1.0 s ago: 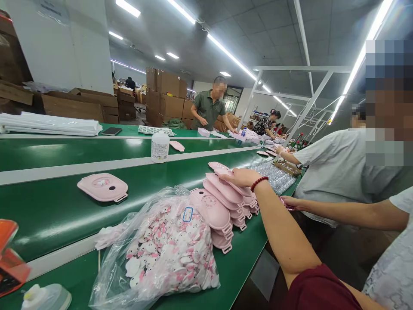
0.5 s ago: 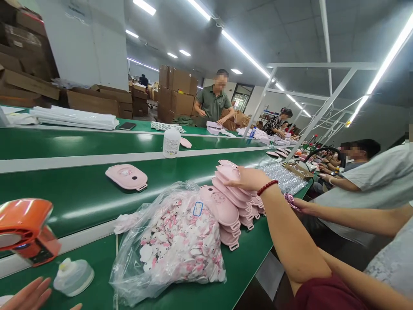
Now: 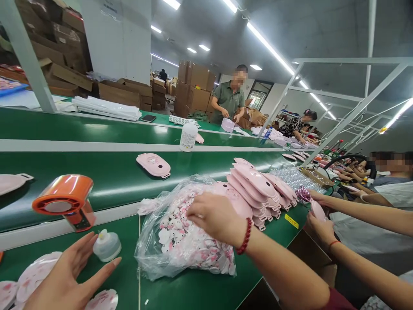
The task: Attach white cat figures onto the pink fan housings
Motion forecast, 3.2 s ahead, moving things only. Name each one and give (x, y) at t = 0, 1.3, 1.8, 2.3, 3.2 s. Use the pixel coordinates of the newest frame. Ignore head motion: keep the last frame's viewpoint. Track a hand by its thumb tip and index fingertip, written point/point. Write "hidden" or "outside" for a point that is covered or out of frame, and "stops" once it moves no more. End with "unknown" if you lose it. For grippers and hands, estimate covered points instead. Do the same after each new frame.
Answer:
small glue bottle: (107, 246) (89, 262) (94, 261) (95, 265) (95, 261)
left hand: (115, 251)/(97, 233) (107, 250)/(105, 247) (111, 248)/(110, 242) (113, 253)/(115, 244) (114, 251)/(115, 239)
right hand: (188, 216)/(189, 218) (93, 261)/(87, 249) (113, 244)/(114, 247) (85, 237)/(95, 241) (105, 254)/(108, 247)

